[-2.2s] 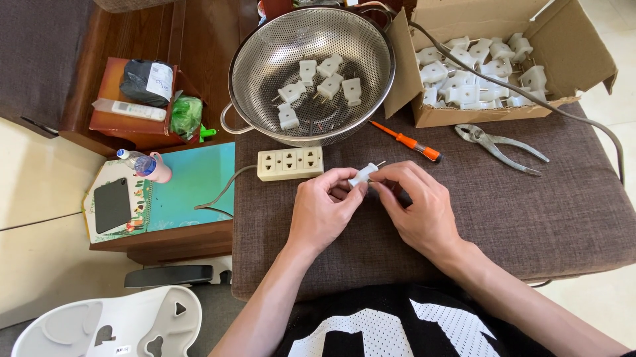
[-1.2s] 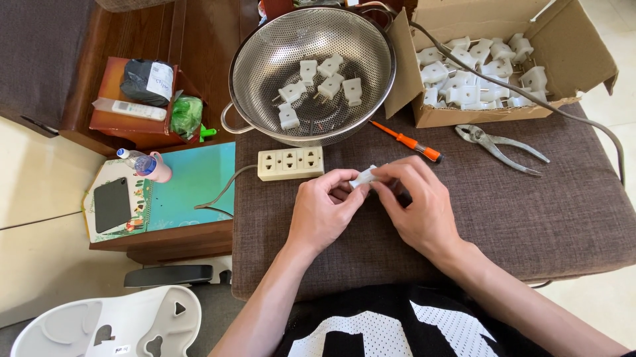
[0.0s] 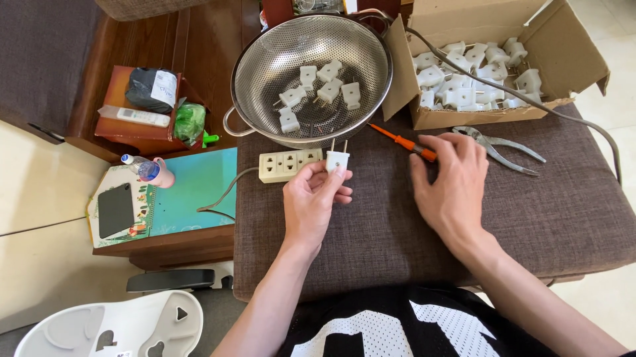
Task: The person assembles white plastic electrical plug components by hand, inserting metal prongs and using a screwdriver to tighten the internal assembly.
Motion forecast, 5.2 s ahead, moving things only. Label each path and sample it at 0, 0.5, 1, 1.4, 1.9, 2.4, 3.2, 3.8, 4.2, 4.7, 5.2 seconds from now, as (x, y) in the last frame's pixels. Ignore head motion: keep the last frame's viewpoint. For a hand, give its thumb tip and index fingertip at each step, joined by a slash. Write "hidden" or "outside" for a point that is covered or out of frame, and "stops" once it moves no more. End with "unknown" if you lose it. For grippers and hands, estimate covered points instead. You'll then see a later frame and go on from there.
orange screwdriver: (404, 143) (401, 148) (401, 150) (400, 163) (398, 168) stops
left hand: (344, 168)/(338, 165) (352, 177)/(344, 166) (346, 174)/(339, 171) (348, 176)/(340, 173) stops
right hand: (415, 159)/(422, 142) (409, 163)/(415, 151) (425, 150)/(417, 148) (425, 154)/(414, 158) (415, 158)/(413, 160) (420, 158)/(415, 163) (415, 163)/(412, 165) (415, 161)/(413, 168) (416, 162)/(413, 169) (416, 167)/(414, 173) (409, 168)/(413, 165)

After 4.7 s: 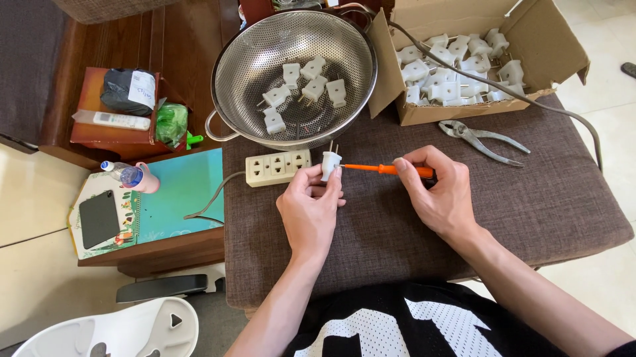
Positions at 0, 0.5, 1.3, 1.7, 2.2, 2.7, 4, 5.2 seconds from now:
white plug body with metal prongs: (330, 164) (330, 163) (330, 164) (329, 163) (331, 164) (349, 170) stops
white plastic plug cover: (329, 164) (329, 163) (329, 164) (328, 163) (330, 164) (348, 169) stops
orange screwdriver: (389, 170) (388, 165) (385, 166) (385, 165) (387, 167) (402, 156) stops
left hand: (340, 173)/(328, 167) (336, 175)/(328, 165) (335, 177)/(327, 167) (335, 177)/(327, 165) (335, 175)/(328, 165) (345, 184)/(343, 165) (343, 175)/(334, 167) (344, 178)/(343, 158)
right hand: (401, 160)/(400, 167) (395, 162)/(399, 159) (391, 164)/(393, 156) (388, 165)/(393, 156) (398, 158)/(398, 161) (421, 145)/(416, 151) stops

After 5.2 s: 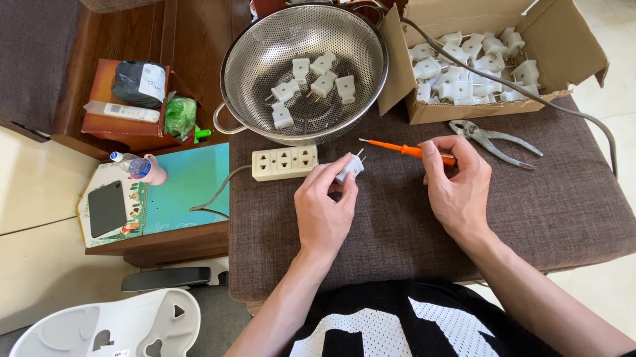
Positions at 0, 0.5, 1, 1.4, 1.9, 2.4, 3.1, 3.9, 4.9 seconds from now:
white plug body with metal prongs: (351, 167) (349, 166) (352, 167) (355, 171) (356, 168) (352, 166) (352, 170) (341, 165) (339, 163)
white plastic plug cover: (350, 167) (348, 166) (351, 167) (353, 171) (354, 168) (351, 166) (351, 169) (341, 165) (338, 163)
orange screwdriver: (410, 151) (418, 141) (412, 139) (412, 139) (412, 139) (412, 139) (412, 139) (412, 139) (396, 171)
left hand: (350, 176)/(350, 155) (348, 174)/(344, 156) (352, 176)/(345, 157) (355, 182)/(354, 161) (354, 181)/(353, 159) (346, 178)/(348, 151) (354, 177)/(349, 154) (345, 175)/(337, 146) (344, 171)/(329, 146)
right hand: (430, 143)/(424, 147) (431, 143)/(429, 137) (380, 169)/(378, 156) (365, 173)/(364, 169) (366, 176)/(367, 172) (367, 170)/(368, 159) (366, 173)/(365, 162) (404, 158)/(413, 135) (407, 167)/(404, 167)

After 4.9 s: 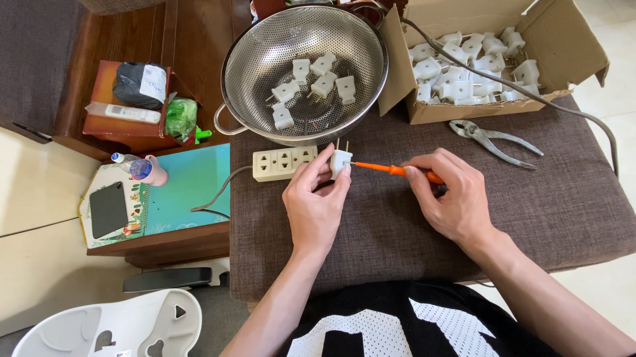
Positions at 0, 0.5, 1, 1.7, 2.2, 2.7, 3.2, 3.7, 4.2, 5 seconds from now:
white plug body with metal prongs: (340, 163) (344, 166) (342, 168) (341, 168) (343, 168) (343, 169) (343, 167) (343, 167) (347, 168) (357, 171)
orange screwdriver: (397, 171) (398, 173) (397, 174) (397, 173) (398, 170) (398, 172) (400, 170) (399, 173) (404, 167) (443, 144)
left hand: (345, 171)/(330, 146) (349, 175)/(338, 149) (346, 176)/(338, 152) (345, 176)/(338, 153) (345, 177)/(339, 153) (346, 177)/(341, 153) (347, 176)/(337, 150) (348, 175)/(338, 150) (351, 176)/(340, 151) (358, 180)/(362, 161)
right hand: (409, 166)/(405, 166) (410, 165)/(404, 167) (408, 172)/(405, 170) (411, 166)/(410, 172) (405, 172)/(409, 163) (410, 168)/(409, 169) (403, 168)/(407, 163) (407, 172)/(409, 167) (415, 164)/(413, 144) (457, 141)/(455, 146)

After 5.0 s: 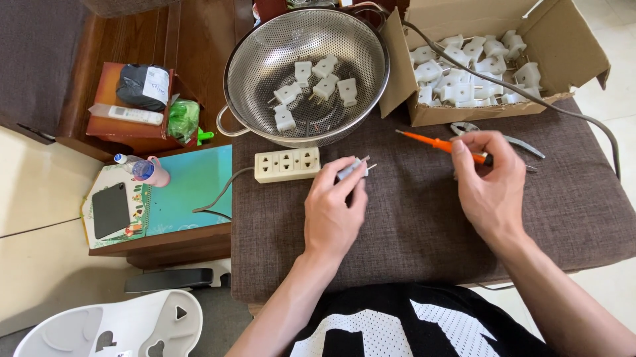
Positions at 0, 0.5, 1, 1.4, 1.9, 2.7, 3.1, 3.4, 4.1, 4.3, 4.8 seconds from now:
white plastic plug cover: (349, 170) (358, 169) (361, 174) (360, 173) (356, 169) (344, 167) (332, 167) (328, 173) stops
orange screwdriver: (444, 146) (437, 150) (437, 150) (436, 144) (433, 145) stops
left hand: (360, 181)/(364, 163) (362, 182)/(364, 164) (363, 184)/(366, 162) (364, 181)/(365, 160) (360, 175)/(355, 156) (349, 171)/(345, 152) (342, 176)/(339, 163) (370, 180)/(369, 164) (370, 182)/(375, 170) (366, 165)/(367, 154) (368, 164)/(365, 159)
right hand: (459, 143)/(457, 147) (450, 148)/(450, 144) (449, 148)/(448, 143) (445, 151)/(447, 140) (441, 153)/(442, 142) (440, 156)/(442, 144) (440, 157)/(441, 146) (440, 158)/(442, 145) (442, 158)/(442, 145) (442, 153)/(442, 140) (377, 180)/(375, 173)

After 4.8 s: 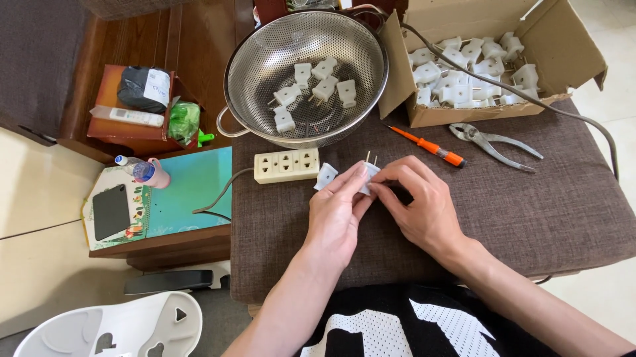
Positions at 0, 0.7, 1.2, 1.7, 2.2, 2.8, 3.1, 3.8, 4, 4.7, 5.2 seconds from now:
white plug body with metal prongs: (368, 176) (367, 176) (322, 178) (351, 197) (355, 194) (354, 193) (354, 193) (354, 193) (355, 193) (364, 186) (366, 185)
left hand: (366, 167)/(364, 161) (359, 168)/(362, 163) (315, 169)/(319, 164) (359, 205)/(361, 194) (360, 203)/(362, 194) (360, 200)/(362, 193) (360, 200)/(361, 193) (360, 199)/(362, 195) (360, 198)/(362, 194) (364, 197)/(368, 189) (363, 193)/(370, 179)
right hand: (375, 183)/(373, 176) (384, 170)/(380, 166) (368, 185)/(363, 168) (370, 184)/(367, 176) (374, 182)/(373, 174) (377, 180)/(379, 178) (383, 177)/(383, 174) (379, 181)/(377, 173) (383, 178)/(377, 169) (393, 172)/(385, 161) (394, 171)/(385, 161)

